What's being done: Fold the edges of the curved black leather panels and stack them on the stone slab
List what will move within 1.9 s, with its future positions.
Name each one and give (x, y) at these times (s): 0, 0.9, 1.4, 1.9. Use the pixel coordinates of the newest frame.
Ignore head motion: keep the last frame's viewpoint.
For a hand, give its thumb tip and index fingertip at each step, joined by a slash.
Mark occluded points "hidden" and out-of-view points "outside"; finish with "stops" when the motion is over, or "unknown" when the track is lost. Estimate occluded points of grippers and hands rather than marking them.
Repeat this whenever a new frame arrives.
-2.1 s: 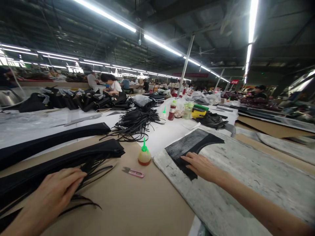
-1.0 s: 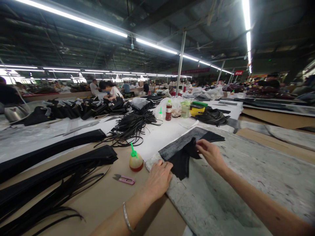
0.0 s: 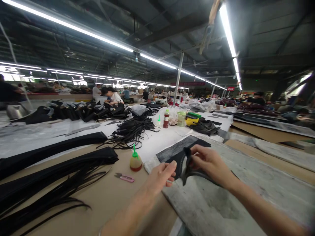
curved black leather panel: (190, 164) outside outside outside
right hand: (192, 155)/(192, 158) outside unknown

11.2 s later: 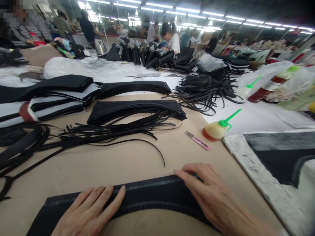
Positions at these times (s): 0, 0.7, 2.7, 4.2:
curved black leather panel: (145, 193) (146, 194) (108, 203) (108, 209)
left hand: (97, 207)/(123, 191) (95, 209)/(126, 190) (39, 211)/(49, 204) (38, 214)/(44, 217)
right hand: (194, 180)/(177, 174) (215, 186)/(196, 176) unknown

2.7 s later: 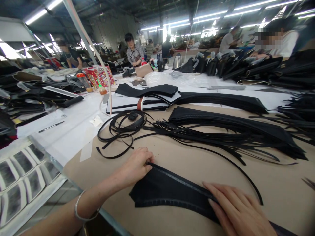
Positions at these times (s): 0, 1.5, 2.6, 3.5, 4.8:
curved black leather panel: (194, 196) (195, 200) (199, 201) (215, 208) (235, 220)
left hand: (149, 166)/(154, 166) (151, 168)/(151, 172) (153, 178)/(165, 174) (155, 180)/(169, 178) (186, 199)/(204, 194)

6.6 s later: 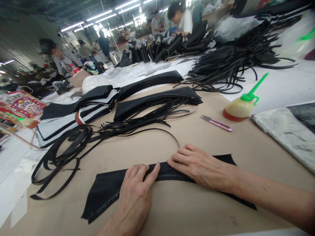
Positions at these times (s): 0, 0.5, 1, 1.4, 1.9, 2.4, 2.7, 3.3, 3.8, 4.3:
curved black leather panel: (166, 172) (171, 171) (176, 171) (174, 171) (177, 170) (177, 170) (175, 170) (179, 171) (179, 172) (166, 175)
left hand: (144, 179)/(159, 165) (161, 173)/(172, 159) (162, 174)/(178, 161) (163, 172)/(181, 162) (179, 168)/(190, 156) (178, 170)/(196, 157) (180, 168)/(198, 157) (190, 167)/(208, 156) (195, 165)/(213, 156) (180, 177)/(195, 163)
right hand: (177, 168)/(171, 166) (180, 165)/(176, 166) (195, 164)/(190, 163) (197, 165)/(188, 162) (207, 159)/(198, 158) (216, 160)/(205, 157) (224, 160)/(210, 157) (233, 160)/(218, 157) (254, 158)/(228, 150) (246, 165)/(217, 155)

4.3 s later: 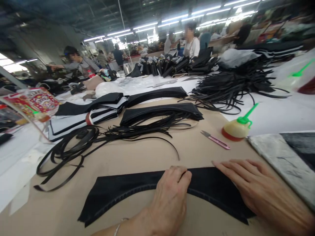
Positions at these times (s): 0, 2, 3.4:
curved black leather panel: (165, 180) (149, 117) (166, 105)
left hand: (177, 186)/(192, 174) (110, 118)/(108, 118) (174, 129)/(182, 127)
right hand: (238, 182)/(213, 169) (189, 114)/(186, 112) outside

